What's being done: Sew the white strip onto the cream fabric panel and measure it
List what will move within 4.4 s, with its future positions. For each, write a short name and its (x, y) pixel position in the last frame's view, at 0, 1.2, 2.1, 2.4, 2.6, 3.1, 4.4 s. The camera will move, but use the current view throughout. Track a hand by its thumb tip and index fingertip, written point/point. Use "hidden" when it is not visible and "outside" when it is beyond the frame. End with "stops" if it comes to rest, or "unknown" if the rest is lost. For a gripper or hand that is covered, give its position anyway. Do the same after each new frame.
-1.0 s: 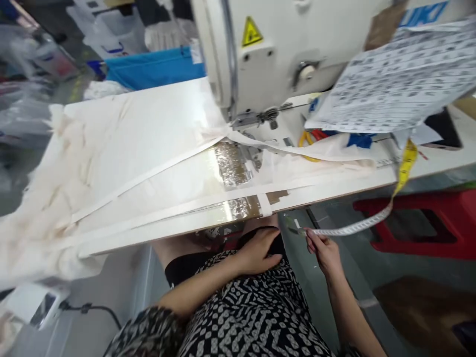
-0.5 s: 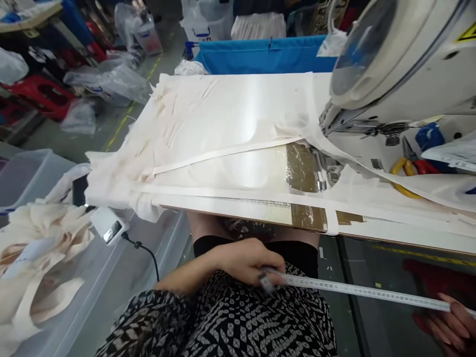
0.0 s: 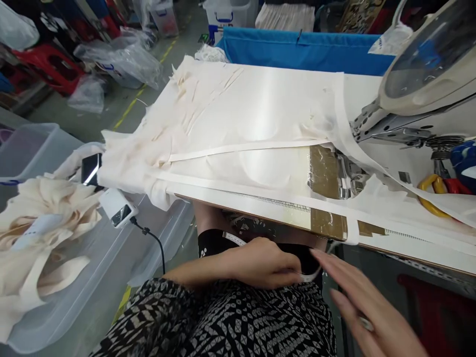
white and yellow measuring tape: (311, 276) (289, 198) (268, 207) (257, 201) (257, 200) (258, 198) (261, 191)
wooden-handled awl: (364, 322) (343, 200) (286, 230) (264, 219) (267, 215) (278, 192) (284, 187)
left hand: (295, 279)/(289, 279) (226, 203)/(233, 193) (226, 205)/(235, 194) (225, 203)/(235, 193) (225, 202)/(233, 193) (226, 203)/(232, 189) (231, 202)/(235, 186)
right hand: (325, 296)/(312, 261) (321, 198)/(327, 210) (290, 218)/(283, 217) (268, 208)/(274, 213) (270, 208)/(272, 214) (266, 194)/(270, 202) (274, 188)/(279, 196)

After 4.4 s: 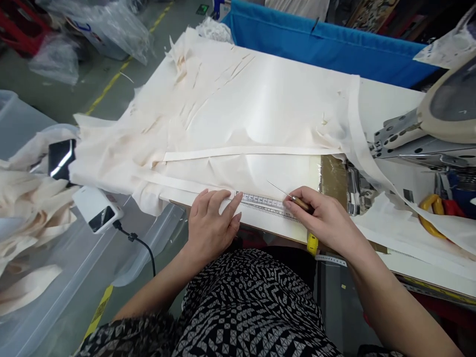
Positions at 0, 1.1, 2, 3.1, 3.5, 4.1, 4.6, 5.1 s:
white and yellow measuring tape: (269, 202) (261, 198) (303, 211) (347, 225) (354, 226) (360, 229) (363, 230) (365, 230)
wooden-handled awl: (296, 200) (289, 199) (332, 212) (391, 230) (397, 234) (405, 237) stops
left hand: (235, 212)/(241, 194) (282, 230)/(300, 209) (281, 224)/(293, 208) (324, 241)/(341, 223) (323, 239)/(339, 223) (324, 238)/(348, 223) (326, 238)/(358, 224) (325, 238)/(361, 226)
right hand: (285, 201)/(288, 208) (289, 202)/(289, 205) (326, 214)/(330, 218) (379, 230)/(382, 240) (388, 234)/(388, 240) (398, 238)/(394, 242) (399, 238)/(397, 242) (400, 238)/(400, 245)

